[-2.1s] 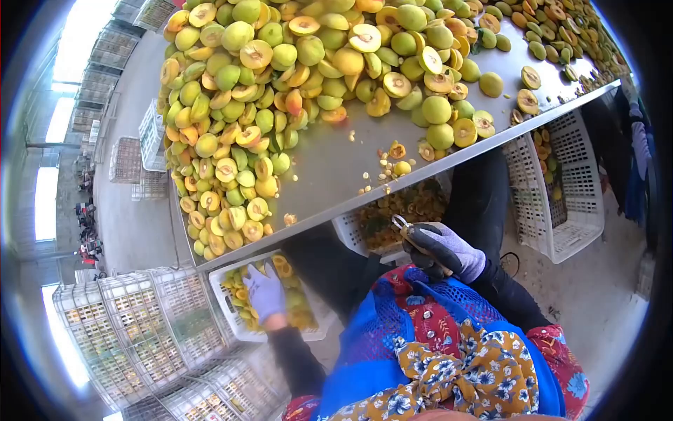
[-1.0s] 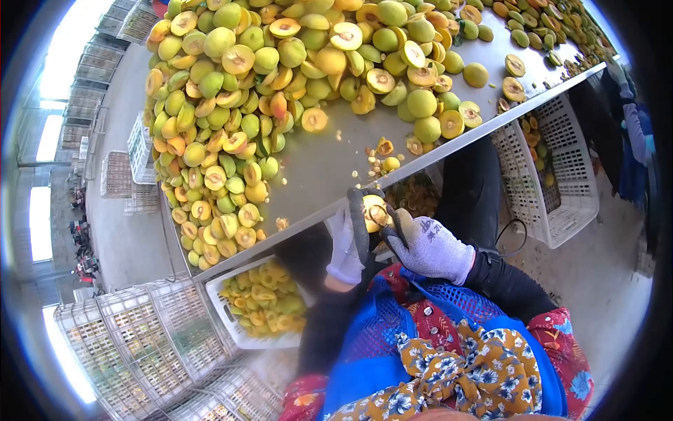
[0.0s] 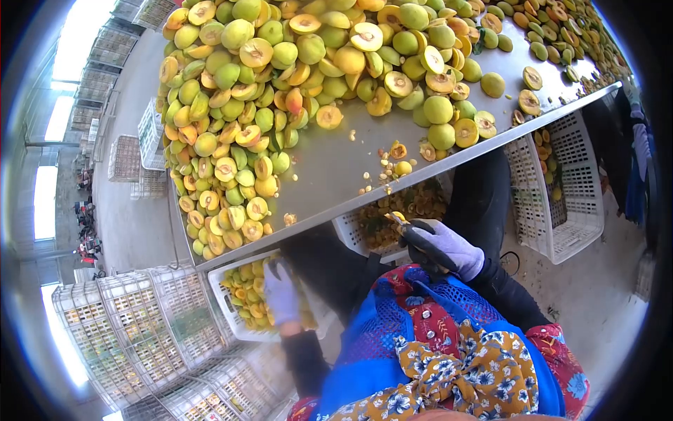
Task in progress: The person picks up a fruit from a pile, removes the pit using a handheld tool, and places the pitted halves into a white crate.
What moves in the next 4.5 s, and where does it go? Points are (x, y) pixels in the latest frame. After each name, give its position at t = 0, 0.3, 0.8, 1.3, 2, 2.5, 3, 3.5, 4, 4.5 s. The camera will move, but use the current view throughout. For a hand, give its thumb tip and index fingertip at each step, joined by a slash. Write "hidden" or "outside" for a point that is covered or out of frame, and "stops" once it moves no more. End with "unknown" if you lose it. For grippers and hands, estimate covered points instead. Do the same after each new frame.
metal loop pitting tool with wooden handle: (405, 225) (406, 215) (414, 201) (393, 231) (401, 253) (399, 237) (393, 239) (384, 226) (386, 240) (395, 248)
yellow-orange peach half: (329, 117) (329, 117) (347, 150) (372, 229) (386, 240) (306, 257) hidden hidden hidden hidden
yellow-green peach half: (263, 167) (263, 167) (263, 167) (263, 167) (263, 167) (263, 167) (263, 167) (352, 198) (373, 229) (387, 233)
left hand: (279, 264)/(271, 261) (294, 163)/(283, 159) (348, 148)/(339, 136) (380, 227)/(373, 206) (371, 219)/(395, 217) (309, 253)/(308, 244) (262, 168)/(245, 165) (332, 189)/(350, 181) (390, 247)/(370, 210) (370, 222)/(383, 221)
right hand: (407, 230)/(408, 246) (408, 230)/(411, 222) (411, 203)/(413, 214) (393, 244)/(402, 233) (406, 237)/(411, 259) (406, 230)/(403, 257) (398, 238)/(401, 260) (382, 240)/(389, 231) (383, 254)/(397, 242) (394, 256)/(398, 265)

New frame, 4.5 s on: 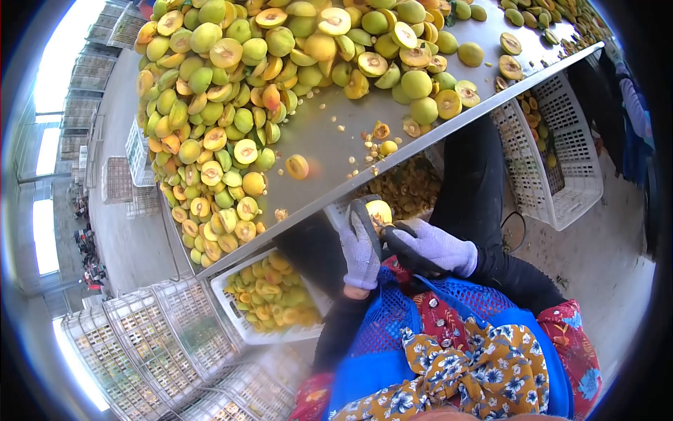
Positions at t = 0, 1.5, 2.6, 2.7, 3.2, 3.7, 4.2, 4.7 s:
metal loop pitting tool with wooden handle: (387, 228) (392, 206) (392, 205) (383, 218) (387, 229) (407, 226) (383, 231) (381, 222)
yellow-orange peach half: (298, 166) (298, 166) (347, 215) (348, 224) (365, 231) (348, 227) hidden hidden
yellow peach half: (253, 183) (253, 183) (253, 183) (253, 183) (253, 183) (253, 183) (251, 185) (284, 190)
left hand: (358, 205)/(372, 203) (284, 167)/(262, 167) (354, 207)/(357, 194) (356, 211)/(365, 199) (354, 215)/(365, 206) (360, 218)/(355, 204) (255, 195)/(237, 194) (275, 193)/(274, 181)
right hand: (387, 237)/(393, 247) (395, 216)/(389, 200) (389, 225)/(400, 211) (389, 235)/(399, 219) (391, 252)/(398, 234) (416, 212)/(414, 250) (391, 243)/(392, 241) (387, 237)/(392, 226)

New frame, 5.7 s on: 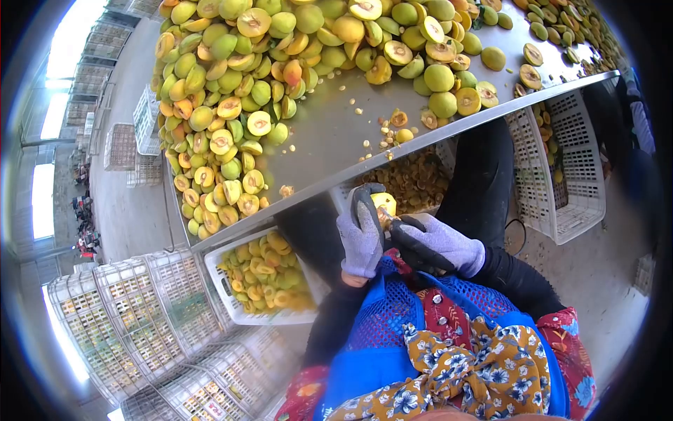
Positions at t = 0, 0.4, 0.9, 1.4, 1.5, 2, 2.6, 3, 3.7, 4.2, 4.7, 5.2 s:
metal loop pitting tool with wooden handle: (394, 222) (401, 220) (426, 206) (410, 192) (413, 192) (408, 201) (372, 197) (376, 210) (400, 196) (409, 202) (373, 205) (380, 215)
yellow peach half: (383, 208) (388, 206) (380, 199) (314, 230) (275, 253) hidden hidden hidden hidden hidden hidden hidden
pale yellow peach half: (259, 123) (259, 123) (259, 123) (259, 123) (259, 123) (260, 118) (352, 191) (363, 195) (340, 208) hidden hidden hidden
yellow-green peach half: (232, 192) (232, 192) (232, 192) (232, 192) (232, 192) (232, 192) (232, 192) (232, 192) (232, 192) (220, 195) (322, 191) (365, 205)
left hand: (366, 198)/(376, 191) (368, 186)/(390, 185) (369, 187)/(386, 183) (319, 236)/(311, 221) (275, 252)/(268, 245) (269, 123)/(242, 113) (330, 173)/(356, 169) (345, 182)/(362, 181) (359, 208)/(343, 192) (253, 180)/(233, 178) (324, 197)/(319, 181) (351, 196)/(363, 189)
right hand: (394, 235)/(395, 242) (409, 211)/(410, 230) (434, 189)/(431, 223) (410, 196)/(413, 211) (412, 197)/(415, 210) (406, 209)/(410, 213) (376, 218)/(389, 200) (372, 227)/(383, 223) (413, 183)/(407, 216) (410, 209)/(412, 197) (379, 223)/(389, 208) (383, 234)/(393, 219)

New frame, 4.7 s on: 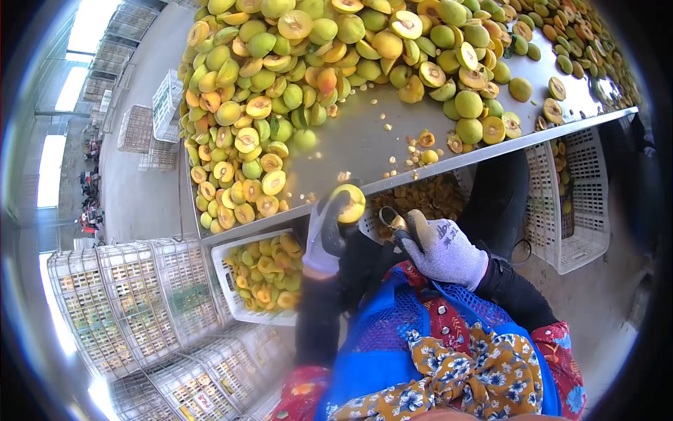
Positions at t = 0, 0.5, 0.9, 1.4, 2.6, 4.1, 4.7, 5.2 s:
metal loop pitting tool with wooden handle: (399, 223) (403, 233) (416, 233) (427, 223) (422, 214) (432, 244) (432, 215) (426, 218)
yellow-green peach half: (349, 203) (391, 221) (405, 215) hidden hidden hidden hidden hidden
yellow peach half: (247, 139) (247, 139) (247, 139) (247, 139) (385, 202) (417, 223) (289, 254) hidden
left hand: (351, 210)/(348, 194) (378, 213)/(390, 206) (387, 205)/(403, 199) (263, 225)/(247, 223) (366, 193)/(387, 186) (421, 222)/(418, 210) (282, 250)/(287, 248) (254, 275)/(238, 276)
right hand: (403, 241)/(413, 228) (404, 252)/(414, 238) (425, 224)/(427, 249) (427, 232)/(430, 227) (423, 225)/(425, 224) (444, 226)/(443, 259) (435, 216)/(434, 237) (427, 220)/(427, 232)

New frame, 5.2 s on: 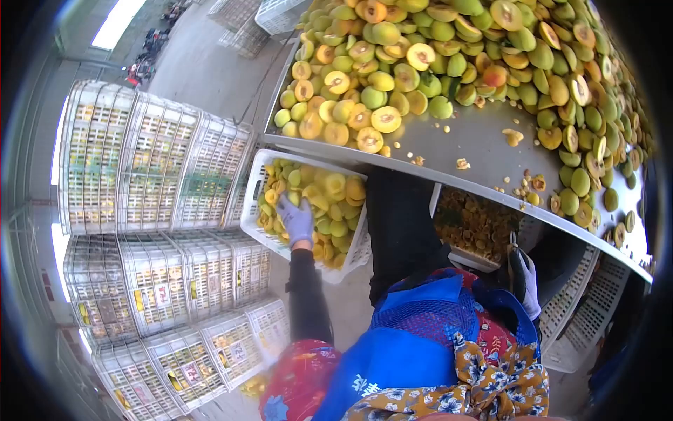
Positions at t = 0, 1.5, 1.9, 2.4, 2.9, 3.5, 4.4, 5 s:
metal loop pitting tool with wooden handle: (513, 248) hidden hidden (476, 246) (507, 253) (535, 264) (521, 237) (533, 244)
yellow peach half: (421, 56) (421, 56) (421, 56) (421, 56) (421, 56) (438, 70) (513, 218) (521, 227)
left hand: (305, 199)/(285, 191) (302, 180)/(290, 168) (274, 202)/(262, 196) (334, 256)/(335, 248) (312, 124)/(296, 111) (449, 80)/(435, 51) (518, 195)/(525, 201) (536, 216)/(531, 209)
right hand: (514, 251)/(506, 260) (471, 238)/(465, 250) (477, 244)/(470, 255) (478, 244)/(472, 256) (508, 255)/(500, 266) (534, 266)/(524, 269) (516, 248)/(521, 246) (539, 246)/(517, 263)

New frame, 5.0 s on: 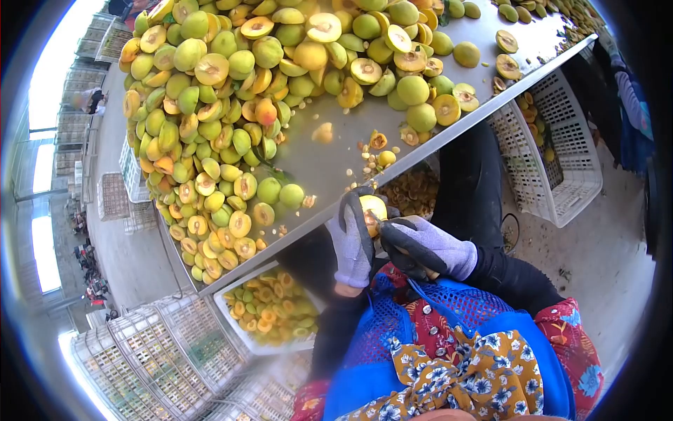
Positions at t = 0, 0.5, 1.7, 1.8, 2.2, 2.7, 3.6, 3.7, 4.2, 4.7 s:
metal loop pitting tool with wooden handle: (384, 227) (393, 238) (406, 224) (398, 211) (403, 216) (383, 221) (401, 222) (398, 228) (395, 240) (399, 247)
green-skinned peach half: (291, 195) (291, 195) (307, 191) (311, 192) (317, 188) (351, 212) (374, 226) (375, 228) (380, 233) (389, 233)
left hand: (364, 202)/(368, 190) (363, 207)/(385, 200) (316, 190)/(296, 181) (318, 191)/(298, 180) (328, 185)/(312, 179) (306, 193)/(349, 179) (387, 229)/(374, 203) (368, 221)/(378, 203) (357, 222)/(378, 213) (371, 219)/(387, 218)
right hand: (386, 227)/(387, 254) (399, 226)/(403, 252) (418, 214)/(403, 240) (406, 194)/(391, 217) (410, 208)/(402, 232) (389, 238)/(396, 224) (402, 247)/(416, 227) (401, 248)/(415, 232) (397, 260)/(403, 249) (402, 242)/(404, 269)

